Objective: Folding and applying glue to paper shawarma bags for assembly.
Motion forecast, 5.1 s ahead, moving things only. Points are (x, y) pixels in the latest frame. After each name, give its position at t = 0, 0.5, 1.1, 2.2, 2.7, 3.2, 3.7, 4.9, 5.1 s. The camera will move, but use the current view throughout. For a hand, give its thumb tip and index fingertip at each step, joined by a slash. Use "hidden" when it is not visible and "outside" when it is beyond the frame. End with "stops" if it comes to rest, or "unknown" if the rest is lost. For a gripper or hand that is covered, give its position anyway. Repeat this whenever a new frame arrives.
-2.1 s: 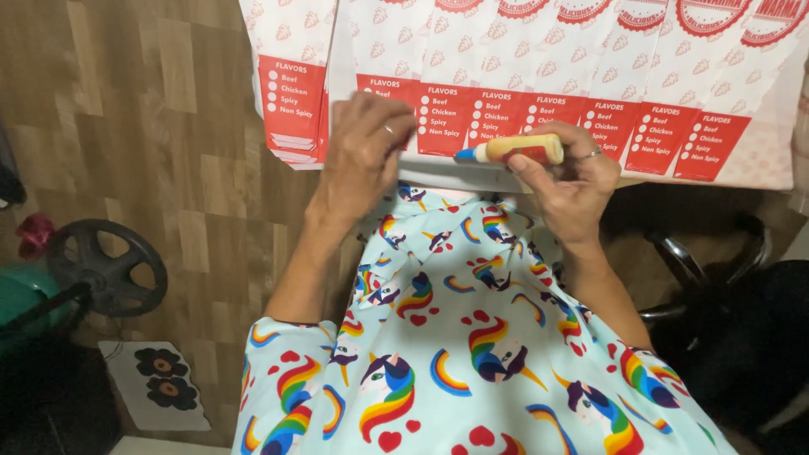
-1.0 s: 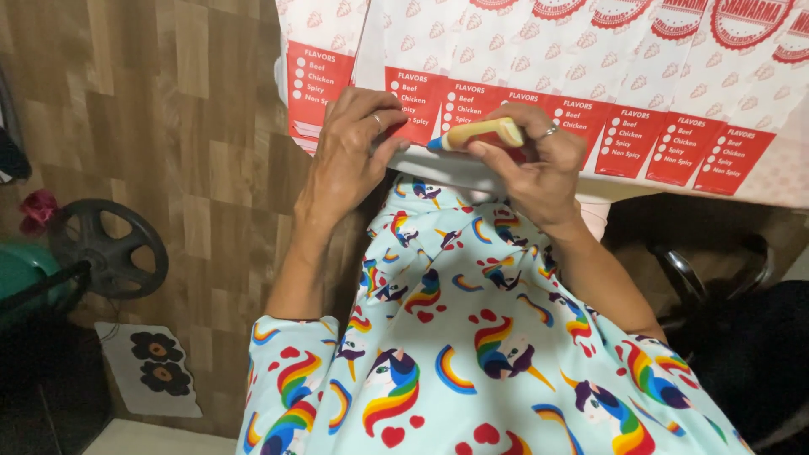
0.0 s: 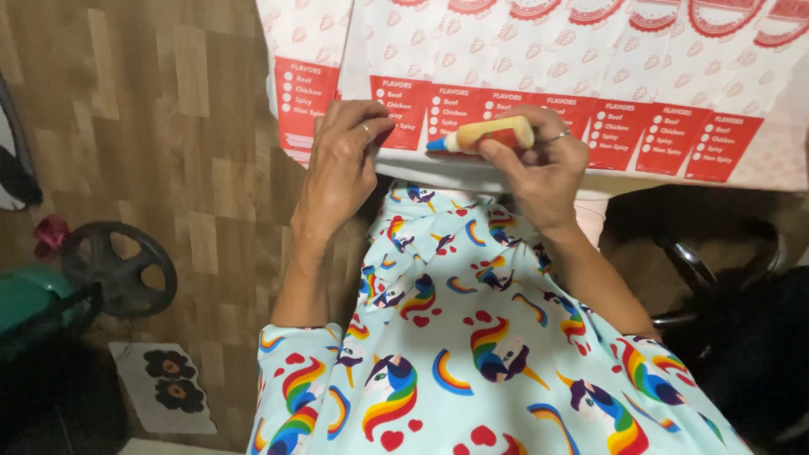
glue bottle with blue tip: (489, 135) outside outside outside stops
red and white shawarma paper bag: (738, 83) (738, 83) (738, 83) (732, 104) (734, 108) (734, 108) (735, 110) (752, 105) (756, 107)
left hand: (369, 141)/(394, 128) (472, 119)/(507, 99) (644, 165)/(659, 164) (693, 183)/(690, 179) (708, 183)/(705, 178) (695, 167)/(687, 178) (701, 157)/(698, 157) (668, 169)/(699, 169) (684, 177)/(710, 173)
right hand: (484, 142)/(500, 118) outside outside (723, 182)/(735, 178) (719, 182)/(721, 183) (729, 178)/(730, 177) (731, 171)/(752, 172) (764, 160)/(772, 162) (790, 163)/(777, 161)

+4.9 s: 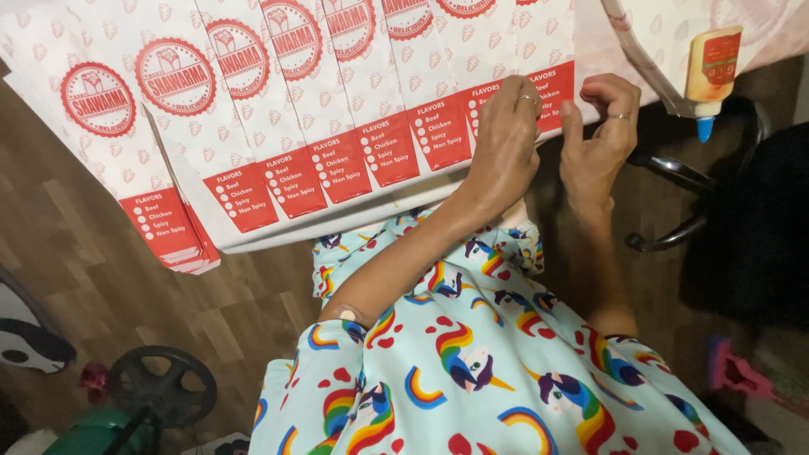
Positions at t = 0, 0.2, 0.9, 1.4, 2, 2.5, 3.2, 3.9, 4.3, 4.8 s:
left hand: (510, 134)/(527, 126) (521, 138)/(536, 127) (481, 150)/(481, 151) (488, 158)/(483, 154) (486, 144)/(479, 153) (476, 144)/(476, 156) (465, 148)/(476, 137) (487, 144)/(480, 132) (481, 144)/(482, 133) (480, 144)/(485, 133)
right hand: (572, 97)/(586, 93) (595, 90)/(590, 91) (509, 145)/(509, 139) (512, 145)/(515, 142) (514, 140)/(517, 139) (512, 137)/(522, 134) (523, 126)/(528, 114) (493, 127)/(525, 107) (489, 131)/(526, 107) (540, 114)/(562, 105)

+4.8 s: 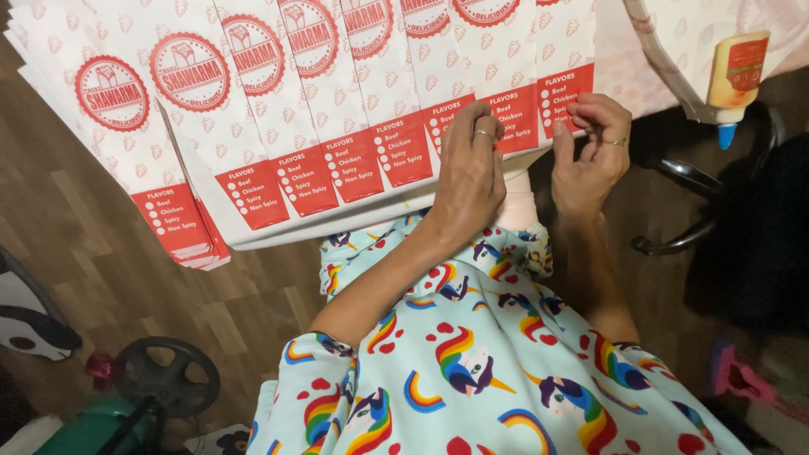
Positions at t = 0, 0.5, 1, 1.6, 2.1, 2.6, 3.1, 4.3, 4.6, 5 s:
left hand: (495, 144)/(501, 134) (495, 146)/(499, 134) (492, 146)/(499, 141) (452, 170)/(449, 159) (454, 168)/(450, 163) (450, 166)/(444, 164) (450, 158)/(445, 163) (446, 159)/(447, 155) (412, 185)/(411, 172) (395, 180)/(394, 177)
right hand: (557, 116)/(581, 107) (542, 128)/(579, 106) (530, 126)/(567, 104) (474, 162)/(473, 151) (477, 157)/(477, 152) (479, 156)/(484, 156) (476, 147)/(486, 148) (472, 145)/(480, 133) (452, 160)/(454, 146) (421, 176)/(418, 167)

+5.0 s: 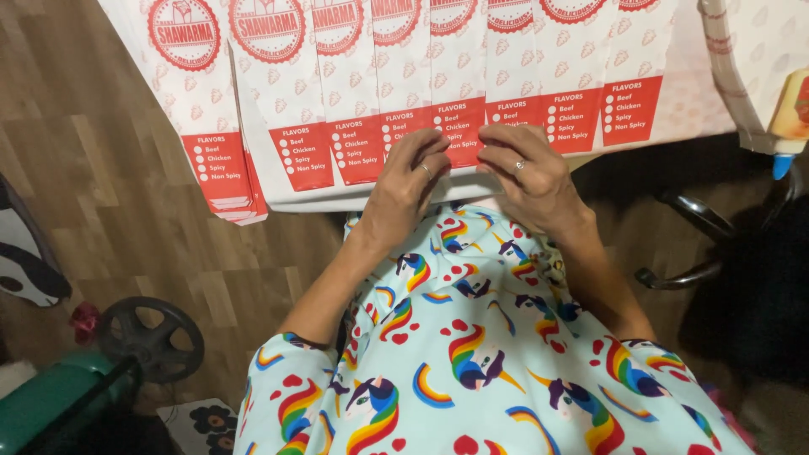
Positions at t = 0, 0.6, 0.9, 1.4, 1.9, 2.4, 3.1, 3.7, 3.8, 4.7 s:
left hand: (448, 163)/(447, 160) (447, 166)/(446, 160) (447, 168)/(446, 161) (445, 171)/(447, 170) (447, 159)/(440, 166) (447, 157)/(443, 153) (445, 160)/(447, 151) (396, 174)/(396, 163) (392, 171)/(392, 166) (394, 176)/(392, 172)
right hand: (476, 163)/(474, 154) (480, 161)/(478, 158) (477, 165)/(477, 161) (479, 163)/(481, 162) (475, 154)/(489, 157) (480, 146)/(484, 147) (484, 147)/(482, 139) (422, 166)/(420, 160) (423, 166)/(421, 160) (425, 168)/(429, 170)

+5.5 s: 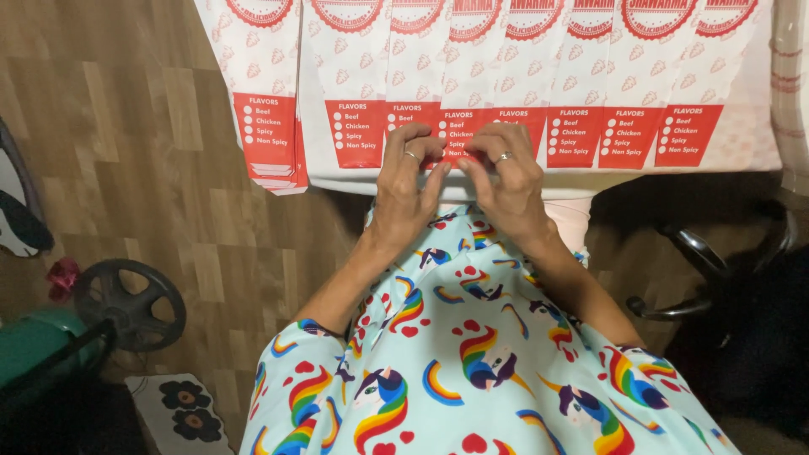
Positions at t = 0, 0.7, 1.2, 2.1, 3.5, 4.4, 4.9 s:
left hand: (443, 160)/(438, 155) (445, 158)/(447, 150) (416, 173)/(414, 160) (388, 161)/(388, 156) (378, 154)/(378, 139) (379, 156)/(381, 143) (339, 161)/(334, 140)
right hand: (461, 153)/(468, 149) (470, 155)/(470, 150) (467, 159)/(461, 153) (419, 159)/(421, 159) (419, 150)/(424, 149) (425, 150)/(420, 146) (361, 160)/(362, 149)

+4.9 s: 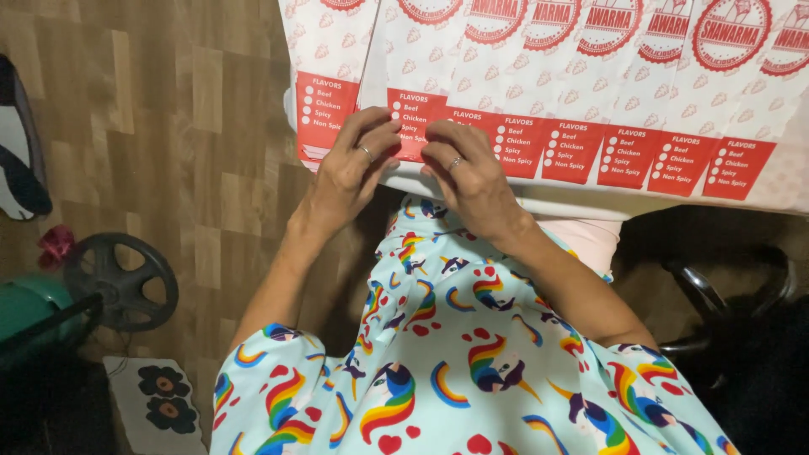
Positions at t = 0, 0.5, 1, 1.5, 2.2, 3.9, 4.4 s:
red and white shawarma paper bag: (422, 66) (423, 71) (420, 75) (420, 70) (419, 56) (441, 39) (441, 39)
left hand: (399, 158)/(400, 138) (395, 161)/(390, 158) (394, 150)/(386, 154) (388, 146)/(382, 137) (390, 145)/(389, 131) unknown
right hand: (421, 160)/(424, 150) (419, 160)/(424, 164) (422, 153)/(432, 166) (419, 150)/(422, 151) (408, 153)/(423, 148) unknown

